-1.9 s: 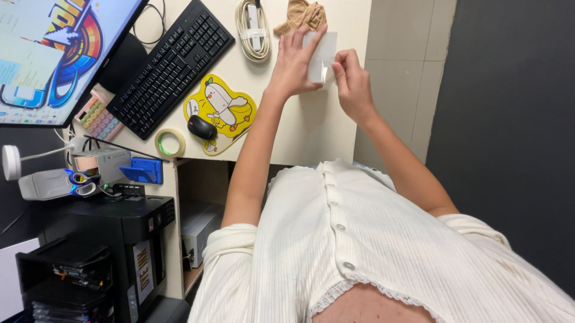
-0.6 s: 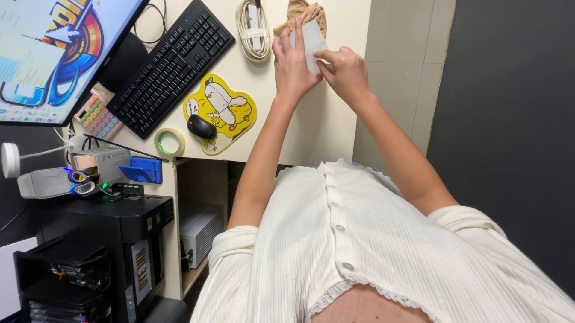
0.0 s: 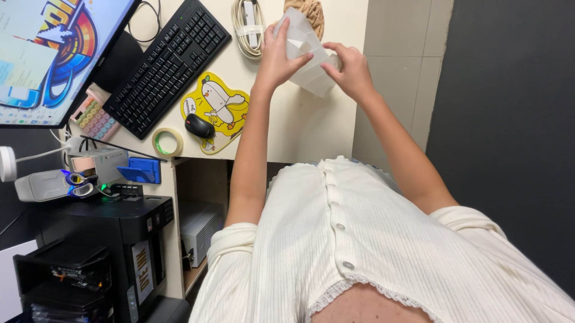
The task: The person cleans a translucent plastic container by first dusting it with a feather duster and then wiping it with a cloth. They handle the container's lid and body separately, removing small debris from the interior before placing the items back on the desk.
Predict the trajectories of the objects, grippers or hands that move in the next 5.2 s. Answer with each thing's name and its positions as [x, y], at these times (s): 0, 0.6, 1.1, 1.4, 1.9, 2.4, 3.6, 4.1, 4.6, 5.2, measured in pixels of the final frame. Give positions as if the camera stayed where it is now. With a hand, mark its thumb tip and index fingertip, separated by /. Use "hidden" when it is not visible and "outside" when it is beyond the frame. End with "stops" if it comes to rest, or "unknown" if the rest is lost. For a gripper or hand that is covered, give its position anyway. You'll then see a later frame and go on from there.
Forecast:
translucent plastic container: [307, 56] [304, 95] [305, 99] [307, 97] [307, 98] [309, 97] [309, 94] [309, 96] stops
small crumpled piece of masking tape: hidden hidden hidden hidden hidden hidden [261, 86] [254, 95] [300, 86] [303, 91]
left hand: [311, 58]/[284, 17] [286, 85]/[274, 78] [282, 82]/[280, 74] [279, 83]/[280, 80] [277, 81]/[281, 78] [274, 82]/[276, 77] [265, 80]/[256, 77] [251, 90]/[246, 86] [284, 82]/[285, 82] [300, 85]/[291, 73]
right hand: [324, 63]/[327, 44] [308, 94]/[311, 76] [305, 85]/[305, 80] [302, 90]/[302, 84] [300, 91]/[301, 84] [287, 116]/[295, 69] [290, 115]/[296, 71] [291, 96]/[299, 70] [305, 81]/[293, 74] [303, 75]/[294, 70]

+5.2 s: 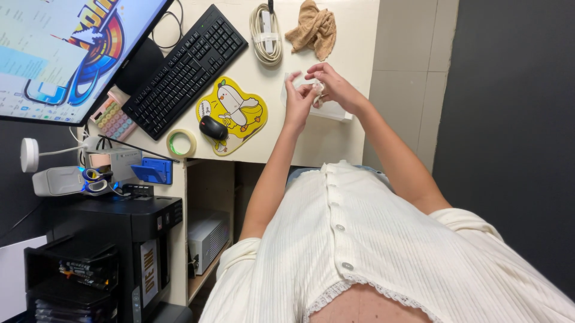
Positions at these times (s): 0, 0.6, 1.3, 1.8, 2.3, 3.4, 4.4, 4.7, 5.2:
translucent plastic container: [323, 99] [323, 99] [323, 99] [323, 99] [323, 99] [323, 99] [322, 91] [331, 82] [332, 68]
small crumpled piece of masking tape: [317, 92] [307, 85] [319, 83] hidden hidden hidden [360, 102] [357, 106] [357, 106]
left hand: [314, 86]/[305, 75] [295, 81]/[301, 77] [314, 87]/[314, 75] [318, 76]/[321, 69] [334, 72]/[345, 64] [340, 54]/[365, 53] [339, 111]/[350, 70] [337, 91]/[327, 49] [333, 100]/[313, 38]
right hand: [318, 75]/[309, 71] [334, 64]/[325, 69] [329, 77]/[326, 61] [317, 80]/[313, 60] [333, 62]/[326, 56] [368, 66]/[374, 42] [365, 92]/[366, 91] [344, 106]/[356, 68] [350, 77]/[352, 59]

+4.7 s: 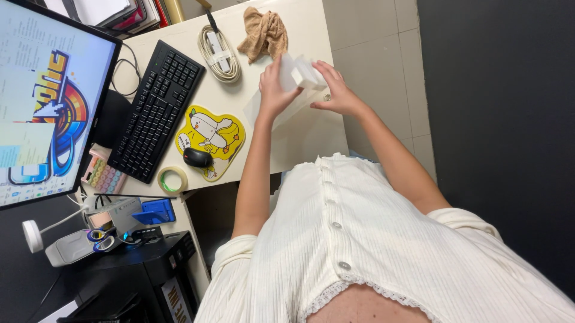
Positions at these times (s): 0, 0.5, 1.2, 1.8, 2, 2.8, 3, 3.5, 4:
translucent plastic container: [289, 88] [282, 79] [265, 100] [264, 101] [264, 100] [270, 97] [270, 95] [272, 95] [276, 91]
left hand: [301, 91]/[278, 54] [296, 106]/[256, 54] [288, 113]/[243, 64] [290, 114]/[243, 67] [288, 114]/[240, 66] [293, 114]/[249, 59] [293, 113]/[251, 57] [295, 107]/[246, 50] [304, 103]/[251, 47]
right hand: [309, 107]/[310, 67] [305, 79]/[300, 62] [273, 90]/[263, 82] [263, 91]/[258, 86] [265, 88]/[254, 80] [268, 87]/[262, 83] [271, 87]/[266, 82] [275, 78]/[258, 76] [283, 60]/[282, 58]

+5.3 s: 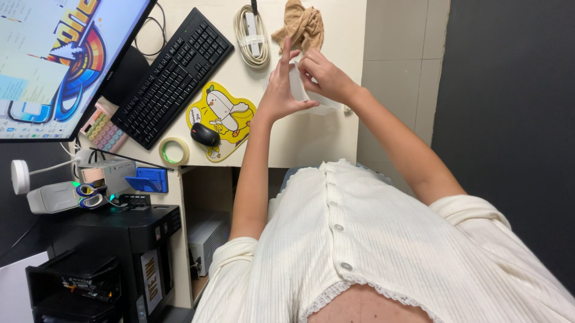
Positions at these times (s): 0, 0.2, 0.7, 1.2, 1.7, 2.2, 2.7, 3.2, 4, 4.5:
translucent plastic container: [303, 87] [297, 86] [298, 85] [290, 80] [307, 81] [322, 58] [328, 60] [336, 48] [342, 45] [350, 39]
long strip of masking tape: hidden hidden hidden [295, 80] [325, 63] [350, 51] [361, 41] [371, 45] [381, 76] [382, 45]
left hand: [319, 107]/[287, 39] [314, 101]/[276, 35] [313, 101]/[272, 37] [295, 82]/[279, 46] [314, 86]/[306, 56] [329, 59]/[327, 31] [327, 93]/[333, 24] [326, 74]/[314, 14] [338, 65]/[318, 11] [346, 65]/[325, 10]
right hand: [304, 78]/[304, 73] [304, 79]/[304, 73] [297, 75]/[293, 60] [306, 84]/[310, 81] [328, 66]/[330, 63] [354, 53]/[357, 53] [373, 37]/[373, 34] [374, 40]/[381, 46] [383, 69]/[387, 77] [358, 57]/[392, 35]

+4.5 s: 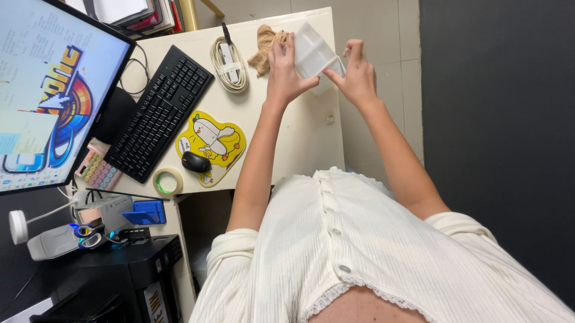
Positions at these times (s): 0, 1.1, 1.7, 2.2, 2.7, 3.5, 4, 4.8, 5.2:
translucent plastic container: [315, 56] [317, 45] [315, 43] [316, 41] [316, 39] [315, 42] [314, 43] [313, 47] [311, 60]
long strip of masking tape: [345, 57] [346, 64] [343, 59] [339, 56] [337, 55] [338, 54] [338, 52] [338, 56] [331, 75]
left hand: [316, 79]/[287, 33] [322, 66]/[288, 26] [324, 67]/[288, 28] [325, 65]/[289, 26] [326, 64]/[288, 27] [328, 63]/[286, 29] [328, 63]/[286, 30] [328, 67]/[283, 31] [317, 80]/[295, 29]
right hand: [326, 71]/[352, 48] [338, 67]/[351, 55] [329, 55]/[341, 51] [330, 53]/[339, 48] [325, 56]/[338, 49] [329, 52]/[341, 48] [331, 55]/[340, 49] [330, 57]/[339, 50] [330, 79]/[336, 69]

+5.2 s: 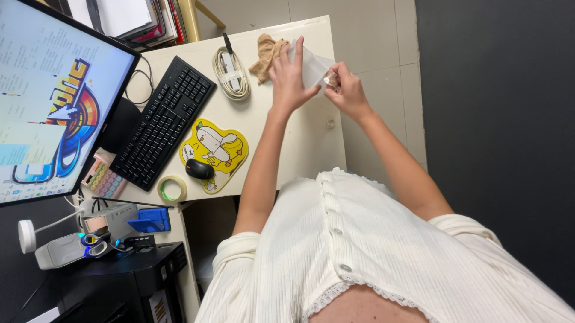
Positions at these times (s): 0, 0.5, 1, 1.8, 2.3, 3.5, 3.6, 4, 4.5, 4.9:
translucent plastic container: [311, 66] [306, 91] [304, 111] [290, 123] [281, 130] [273, 135] [272, 135] [271, 135] [283, 138] [279, 134]
long strip of masking tape: [331, 80] [324, 71] [301, 70] [286, 87] [271, 102] [261, 102] [260, 102] [244, 110] [255, 116] [250, 104]
left hand: [318, 85]/[295, 36] [307, 113]/[303, 60] [294, 138]/[294, 85] [280, 149]/[280, 99] [272, 152]/[259, 119] [257, 164]/[242, 125] [258, 163]/[240, 128] [257, 159]/[233, 133] [263, 159]/[245, 131] [271, 161]/[246, 132]
right hand: [330, 84]/[336, 74] [325, 71]/[327, 58] [307, 46]/[309, 33] [286, 74]/[287, 62] [276, 86]/[274, 71] [274, 76]/[276, 64] [275, 77]/[277, 65] [253, 110]/[250, 95] [255, 115]/[253, 108] [252, 94]/[249, 87]

